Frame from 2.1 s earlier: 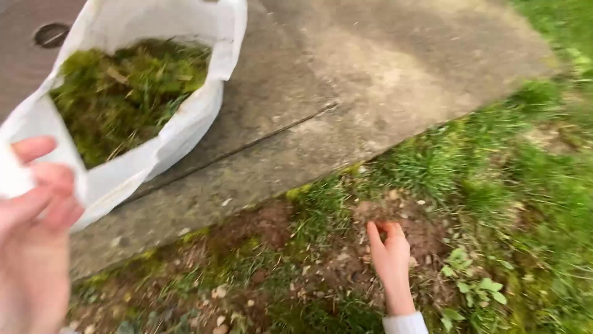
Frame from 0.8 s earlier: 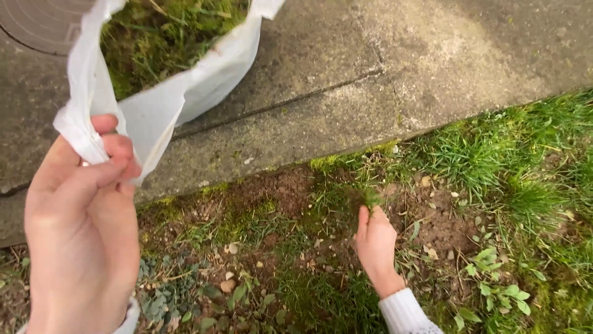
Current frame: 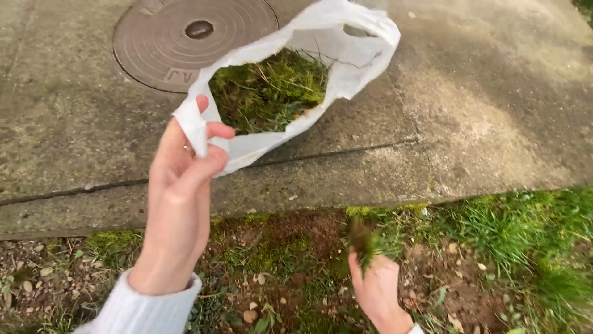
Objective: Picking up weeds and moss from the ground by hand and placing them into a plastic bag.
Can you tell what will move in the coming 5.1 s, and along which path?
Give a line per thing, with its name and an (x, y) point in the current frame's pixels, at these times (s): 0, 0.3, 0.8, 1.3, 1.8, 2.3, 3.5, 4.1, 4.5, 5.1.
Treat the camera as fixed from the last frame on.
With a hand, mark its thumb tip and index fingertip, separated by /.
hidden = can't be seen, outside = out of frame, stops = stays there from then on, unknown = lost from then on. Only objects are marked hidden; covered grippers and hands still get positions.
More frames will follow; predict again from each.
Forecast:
white plastic bag: (283, 88) (285, 88) (280, 100) (281, 119) (286, 119) (279, 116) (278, 134) (278, 133) (282, 141) (279, 149)
clump of grass with soil: (366, 243) (303, 70) (301, 74) (307, 83) (309, 84) (306, 80) hidden hidden hidden hidden
small clump of moss: hidden hidden hidden (429, 220) (429, 220) (419, 209) (381, 247) (321, 302) (437, 292) (423, 305)
left hand: (228, 148)/(218, 106) (240, 99)/(207, 33) (234, 127)/(206, 65) (244, 175)/(238, 139) (246, 180)/(242, 148) (233, 183)/(228, 153) (240, 190)/(239, 162) (239, 186)/(238, 159) (239, 184)/(233, 155) (244, 188)/(240, 164)
right hand: (352, 252)/(351, 258) (319, 97)/(330, 65) (431, 274)/(430, 271) (407, 230)/(424, 227) (413, 262)/(412, 261) (403, 209)/(415, 216) (355, 250)/(386, 258) (317, 307)/(324, 318) (447, 308)/(439, 294) (421, 319)/outside

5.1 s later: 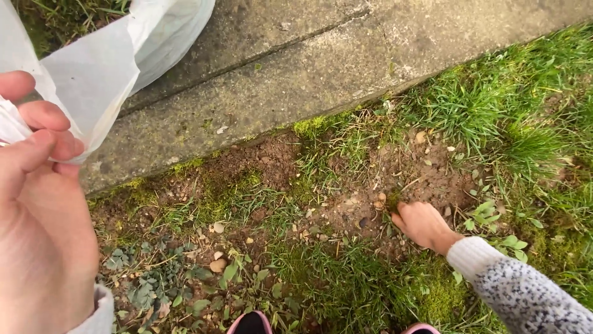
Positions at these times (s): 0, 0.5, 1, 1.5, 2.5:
white plastic bag: (97, 46) (100, 51) (110, 55) (99, 45) (91, 60)
small clump of moss: (393, 201) (432, 235) (392, 204) (364, 223) (399, 190)
left hand: (46, 133)/(21, 91) (57, 129)/(19, 89) (37, 135)/(43, 126) (27, 128)/(8, 93) (33, 135)/(8, 89)
right hand: (392, 215)/(404, 227) (430, 251)/(429, 257) (385, 215)/(398, 226) (367, 240)/(366, 236) (418, 202)/(411, 201)

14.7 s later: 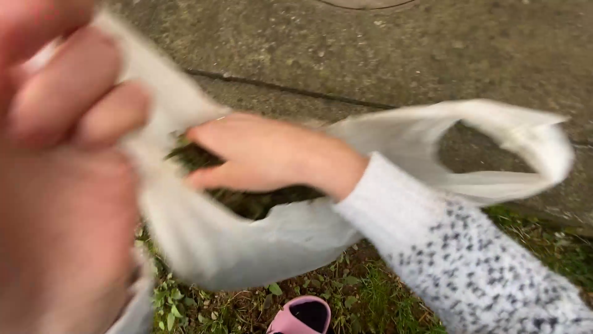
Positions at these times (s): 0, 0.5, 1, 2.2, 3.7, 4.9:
white plastic bag: (278, 209) hidden hidden outside outside outside
broad-leaved green weed: hidden (241, 95) hidden outside outside outside
right hand: (192, 178)/(202, 165) (231, 120)/(224, 122) (284, 215)/(293, 208) (252, 206)/(261, 208) (258, 227)/(278, 231) (295, 234)/(282, 242)

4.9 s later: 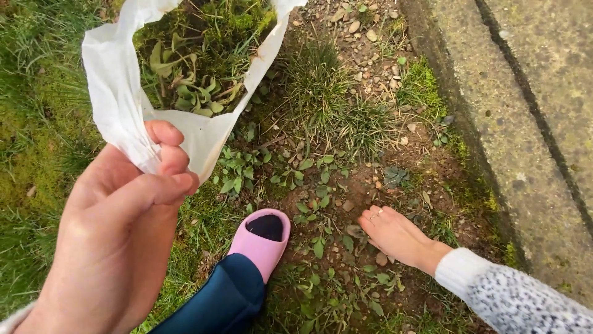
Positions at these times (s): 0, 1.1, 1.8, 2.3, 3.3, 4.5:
white plastic bag: (190, 74) (196, 66) (203, 76) (206, 75) (197, 74) (201, 74)
broad-leaved green weed: (181, 76) (191, 78) (202, 80) (203, 79) (195, 82) (194, 85)
left hand: (184, 178)/(173, 139) (191, 178)/(183, 144) (194, 174)/(189, 135) (201, 174)/(193, 133) (192, 179)/(181, 137) (202, 178)/(191, 140)
right hand: (382, 229)/(363, 221) (356, 230)/(368, 250) (412, 224)/(382, 214) (403, 227)/(382, 223) (398, 212)/(373, 200) (394, 196)/(397, 171)

